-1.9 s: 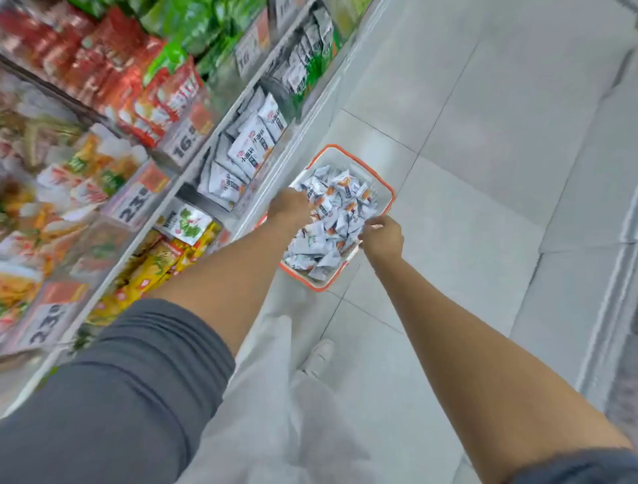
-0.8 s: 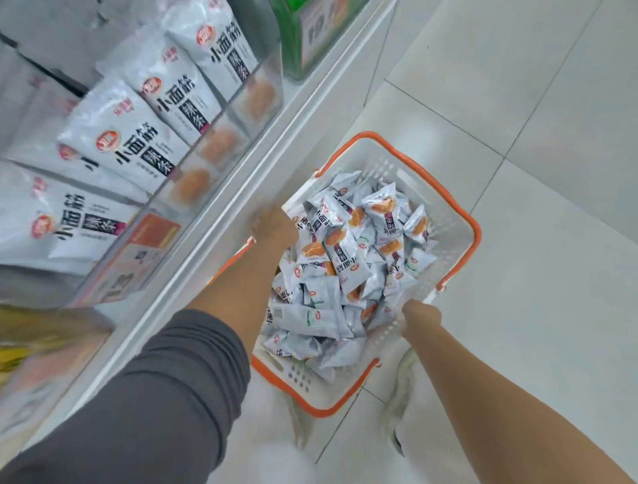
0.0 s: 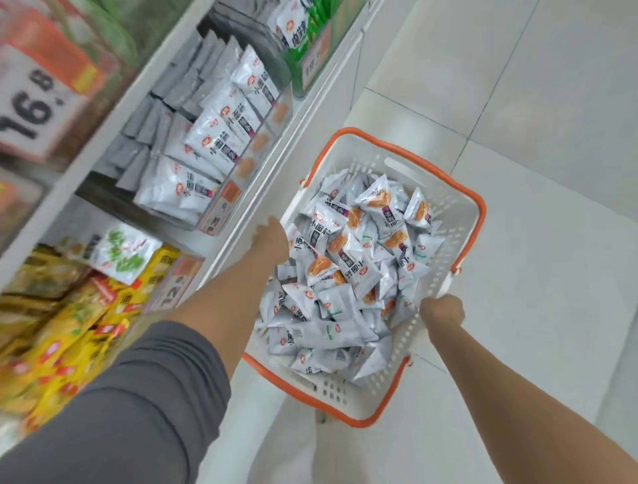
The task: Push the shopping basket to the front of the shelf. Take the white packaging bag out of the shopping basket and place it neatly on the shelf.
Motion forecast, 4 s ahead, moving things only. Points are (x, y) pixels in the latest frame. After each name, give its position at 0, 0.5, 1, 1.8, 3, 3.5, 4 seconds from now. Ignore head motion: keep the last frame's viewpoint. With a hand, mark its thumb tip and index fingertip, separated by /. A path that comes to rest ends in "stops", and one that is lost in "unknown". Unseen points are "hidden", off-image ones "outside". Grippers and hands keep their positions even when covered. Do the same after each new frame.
white shopping basket with orange handles: (357, 274) (313, 353) outside outside outside stops
left hand: (273, 251)/(266, 215) (214, 326)/(212, 283) (140, 459)/(139, 414) outside outside outside outside
right hand: (429, 304)/(432, 307) (394, 408)/(400, 413) outside outside outside outside outside

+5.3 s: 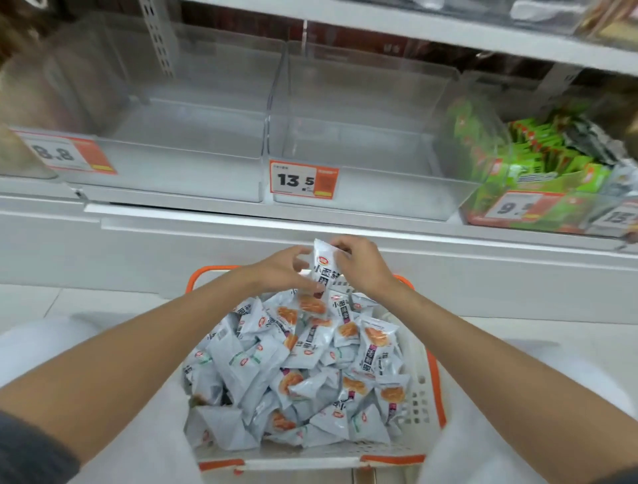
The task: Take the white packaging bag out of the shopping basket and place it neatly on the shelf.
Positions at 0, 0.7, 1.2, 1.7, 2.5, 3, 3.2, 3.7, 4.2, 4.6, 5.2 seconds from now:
white snack packet: (320, 277) (337, 289) (324, 261) (340, 225) (341, 115) (306, 101) (307, 97) stops
left hand: (328, 291)/(317, 255) (351, 300)/(342, 304) (332, 274)/(327, 254) (345, 192)/(316, 226) (333, 91)/(321, 81) unknown
right hand: (340, 253)/(326, 253) (350, 227)/(369, 264) (315, 274)/(310, 275) (333, 249)/(328, 244) (338, 130)/(336, 128) (303, 118)/(303, 112) (302, 113)/(304, 107) (299, 120)/(311, 112) (324, 117)/(330, 117) (337, 213)/(332, 209) (333, 348)/(313, 328)

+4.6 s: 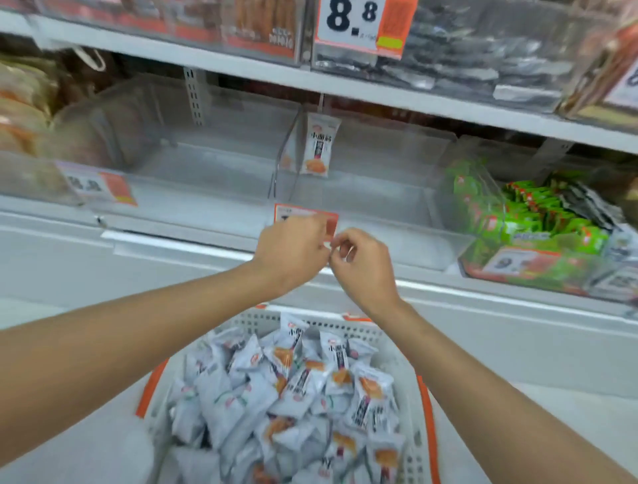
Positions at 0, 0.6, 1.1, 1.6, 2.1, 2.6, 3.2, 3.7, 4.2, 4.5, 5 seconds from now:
white snack packet: (302, 386) (302, 386) (299, 325) (301, 313) (296, 307) (334, 242) (332, 150) (319, 151) (319, 148) stops
left hand: (325, 243)/(317, 240) (275, 337)/(279, 340) (309, 293)/(303, 320) (296, 268)/(290, 292) (299, 263)/(297, 282) (326, 192)/(325, 190) (314, 120)/(315, 110) (307, 137)/(311, 126) (316, 147)/(318, 117) (314, 145)/(316, 116) (318, 165)/(317, 162)
right hand: (336, 254)/(331, 250) (326, 395)/(308, 371) (297, 338)/(312, 333) (285, 323)/(287, 324) (280, 346)/(281, 324) (340, 267)/(331, 258) (326, 169)/(329, 166) (307, 173)/(318, 167) (307, 173)/(319, 167) (305, 171)/(319, 167) (342, 176)/(340, 174)

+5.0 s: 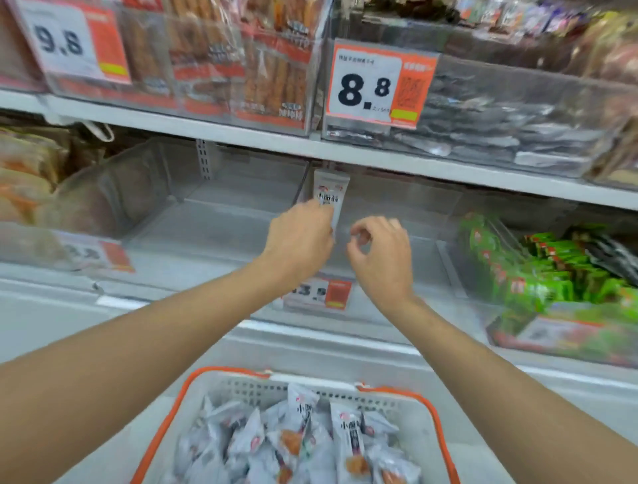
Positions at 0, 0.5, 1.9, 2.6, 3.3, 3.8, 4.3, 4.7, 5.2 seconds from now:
white snack packet: (349, 442) (349, 442) (317, 378) (350, 286) (335, 221) (328, 213) (327, 212) (323, 223) (323, 223)
left hand: (329, 230)/(327, 226) (295, 423)/(296, 425) (312, 349)/(310, 347) (353, 254)/(347, 251) (327, 179)/(328, 183) (316, 182)/(326, 173) (306, 188)/(314, 178) (325, 248)/(326, 248) (288, 405)/(292, 411)
right hand: (354, 241)/(351, 238) (341, 448)/(332, 431) (302, 389)/(320, 425) (332, 329)/(334, 314) (321, 241)/(323, 234) (319, 230)/(328, 220) (314, 233)/(339, 230) (364, 256)/(360, 252) (372, 467)/(364, 453)

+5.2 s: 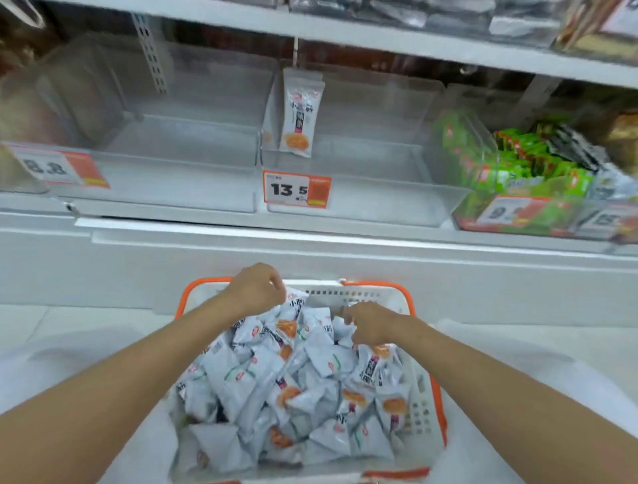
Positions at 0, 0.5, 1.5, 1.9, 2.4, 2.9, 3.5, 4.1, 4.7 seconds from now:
white snack packet: (373, 361) (347, 332) (297, 279) (315, 237) (326, 120) (300, 121) (297, 122) (301, 120) (298, 128)
left hand: (281, 294)/(286, 298) (298, 299)/(294, 296) (297, 221)/(273, 254) (309, 207)/(302, 202) (322, 87)/(303, 92) (304, 101)/(292, 77) (284, 88)/(292, 70) (288, 119)/(293, 109) (286, 91)/(289, 85)
right hand: (356, 335)/(349, 327) (344, 317)/(361, 311) (299, 313)/(295, 302) (314, 265)/(308, 256) (324, 114)/(320, 143) (301, 130)/(305, 132) (296, 132)/(301, 135) (312, 139)/(330, 124) (296, 146)/(306, 144)

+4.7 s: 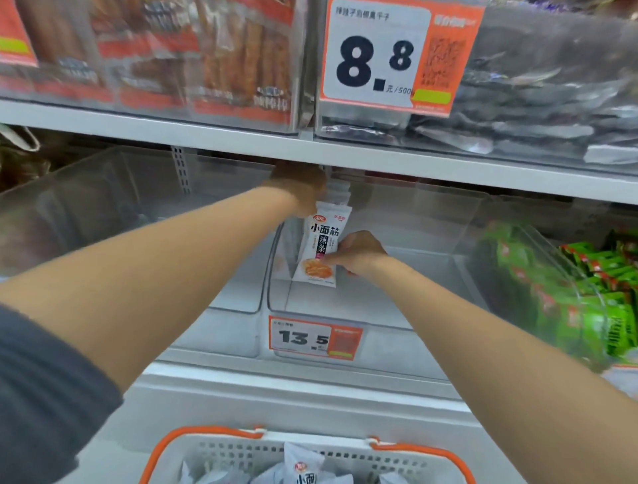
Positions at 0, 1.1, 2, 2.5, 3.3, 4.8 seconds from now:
white snack packet: (322, 244) (322, 257) (322, 257) (322, 257) (322, 257) hidden
white snack packet: outside outside outside (353, 430) (340, 416) (325, 248)
left hand: (310, 204)/(315, 196) (322, 406)/(313, 403) outside/(324, 468) outside outside (310, 208)/(307, 202)
right hand: (318, 262)/(330, 261) (347, 407)/(337, 405) outside/(335, 472) (374, 378)/(356, 411) (362, 412)/(345, 403) (307, 277)/(321, 258)

